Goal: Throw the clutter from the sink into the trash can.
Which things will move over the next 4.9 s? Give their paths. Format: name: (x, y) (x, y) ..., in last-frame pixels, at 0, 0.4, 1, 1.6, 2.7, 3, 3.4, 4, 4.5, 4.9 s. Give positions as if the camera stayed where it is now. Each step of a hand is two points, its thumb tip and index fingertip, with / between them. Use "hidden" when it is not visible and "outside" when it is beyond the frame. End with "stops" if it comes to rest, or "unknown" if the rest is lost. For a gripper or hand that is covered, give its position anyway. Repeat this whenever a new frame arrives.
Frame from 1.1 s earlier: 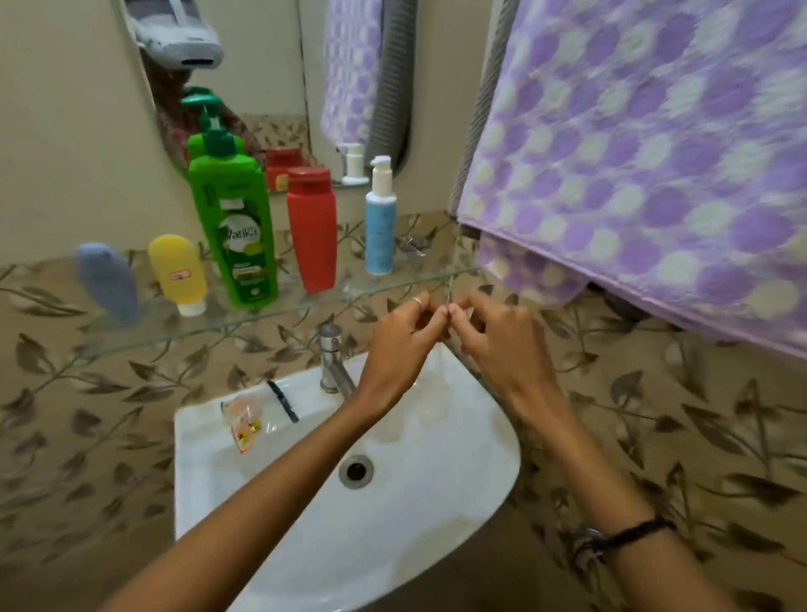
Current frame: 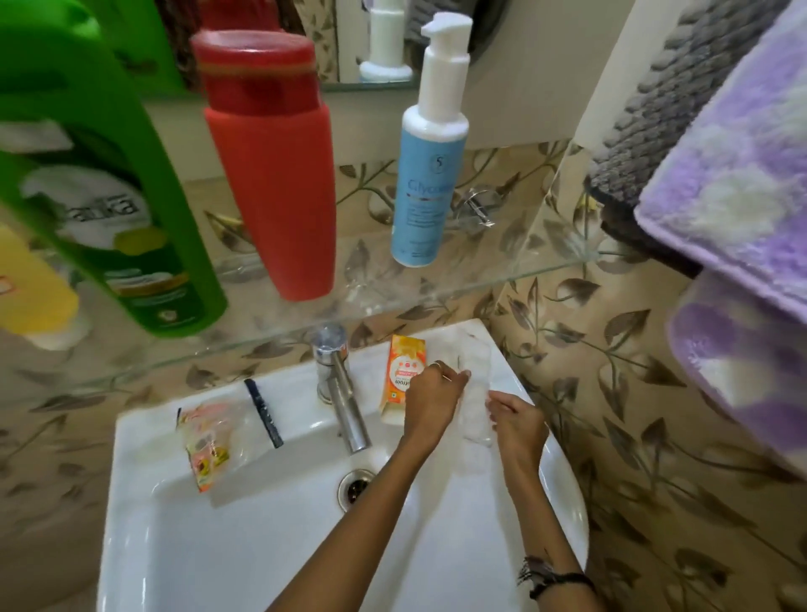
clear plastic tray: (474, 385) (462, 481) outside outside outside stops
orange and yellow carton: (403, 372) (403, 372) (403, 372) (403, 372) (403, 372) (403, 372) (410, 370) (358, 429) outside outside
left hand: (460, 373)/(459, 384) (440, 528)/(432, 548) outside outside (247, 591)/outside (405, 423)/(413, 407) (394, 374)/(390, 363) (320, 456)/(304, 432) outside outside
right hand: (492, 402)/(487, 396) (501, 533)/(494, 514) outside outside (269, 558)/(247, 557) (438, 426)/(428, 420) (426, 385)/(425, 381) (358, 474)/(364, 455) outside outside

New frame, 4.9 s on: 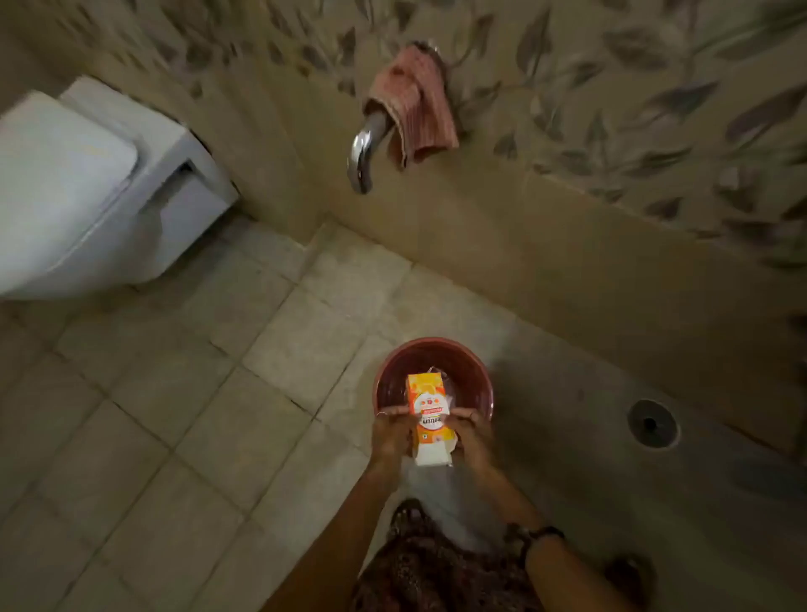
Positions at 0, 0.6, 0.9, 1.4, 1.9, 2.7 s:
printed plastic wrapper with dark strip: outside outside outside outside outside (467, 378)
left hand: (418, 423)/(416, 416) (451, 405)/(459, 403) (726, 343)/(780, 349) outside outside (427, 408)/(417, 386)
right hand: (442, 424)/(445, 416) (461, 399)/(455, 394) (774, 311)/(792, 306) unknown

